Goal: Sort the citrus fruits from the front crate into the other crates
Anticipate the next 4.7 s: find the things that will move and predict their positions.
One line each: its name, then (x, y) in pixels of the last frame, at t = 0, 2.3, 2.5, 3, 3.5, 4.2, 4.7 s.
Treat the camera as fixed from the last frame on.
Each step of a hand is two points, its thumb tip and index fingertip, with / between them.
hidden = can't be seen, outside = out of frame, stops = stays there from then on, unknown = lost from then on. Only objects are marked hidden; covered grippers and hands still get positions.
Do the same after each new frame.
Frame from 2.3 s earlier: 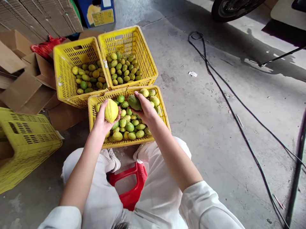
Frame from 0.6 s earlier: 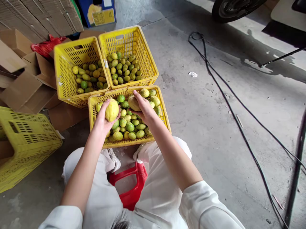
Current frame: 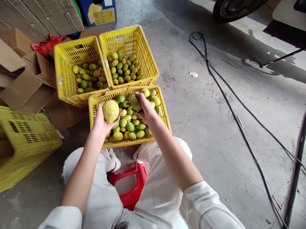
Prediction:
large wrinkled yellow lemon: (111, 111) (113, 111) (113, 111) (114, 111) (110, 107) (112, 101) (107, 111)
left hand: (105, 99)/(112, 102) (110, 99)/(115, 102) (116, 102)/(113, 102) (110, 102)/(113, 102) (106, 100)/(107, 99) (106, 99)/(106, 98) (102, 104)/(106, 104)

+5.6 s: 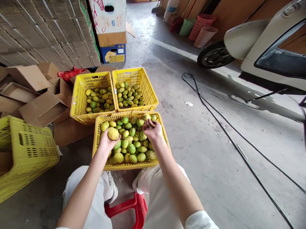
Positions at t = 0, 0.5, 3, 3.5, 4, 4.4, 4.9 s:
large wrinkled yellow lemon: (113, 134) (98, 104) hidden hidden hidden hidden hidden
smooth yellow lemon: hidden hidden hidden hidden hidden (120, 126) (120, 132)
round green citrus: hidden hidden hidden (119, 118) (131, 127) (142, 123) (138, 128)
left hand: (109, 128)/(111, 127) (84, 101)/(89, 100) (121, 121)/(118, 117) (122, 119)/(117, 117) unknown
right hand: (150, 119)/(151, 117) (150, 121)/(154, 119) (157, 116)/(162, 114) (151, 112)/(156, 113) (127, 119)/(134, 118) (140, 121)/(140, 119) (140, 125)/(135, 118)

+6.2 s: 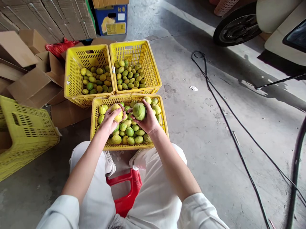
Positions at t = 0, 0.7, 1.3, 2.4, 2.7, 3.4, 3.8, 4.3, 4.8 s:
left hand: (123, 107)/(119, 106) (125, 108)/(120, 105) (113, 101)/(117, 101) (120, 104)/(118, 104) (113, 101)/(117, 100) (114, 101)/(115, 102) (121, 105)/(118, 101) (119, 104)/(117, 104) (112, 103)/(114, 104)

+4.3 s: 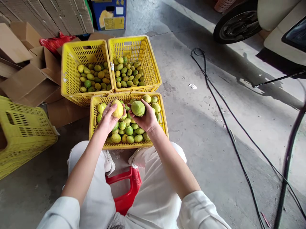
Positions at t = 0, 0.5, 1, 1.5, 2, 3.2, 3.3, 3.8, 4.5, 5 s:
round green citrus: (138, 108) (136, 108) (136, 107) (135, 114) (136, 109) stops
left hand: (118, 102)/(116, 103) (111, 101)/(113, 102) (114, 102)/(116, 99) (122, 105)/(119, 105) (119, 100)/(118, 103) (113, 101)/(114, 101) (119, 102)/(116, 103) (113, 99)/(115, 103) (111, 102)/(115, 97) (114, 99)/(116, 99)
right hand: (136, 93)/(134, 101) (132, 97)/(134, 101) (135, 95)/(133, 100) (130, 97)/(133, 104) (131, 100)/(137, 103) (135, 99)/(132, 102) (136, 100)/(133, 101) (134, 97)/(134, 101) (134, 98)/(137, 100) (137, 99)/(133, 98)

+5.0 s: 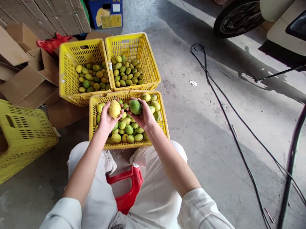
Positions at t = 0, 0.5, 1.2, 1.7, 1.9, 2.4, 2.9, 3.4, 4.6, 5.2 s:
left hand: (112, 99)/(115, 99) (116, 100)/(114, 100) (123, 105)/(117, 104) (113, 99)/(115, 98) (116, 101)/(115, 102) (112, 100)/(113, 97) (109, 103)/(113, 97) (107, 100)/(112, 101) (112, 99)/(113, 101) (112, 99)/(113, 101)
right hand: (135, 98)/(131, 98) (135, 96)/(132, 101) (130, 98)/(129, 104) (131, 97)/(132, 98) (132, 95)/(132, 100) (135, 92)/(133, 98) stops

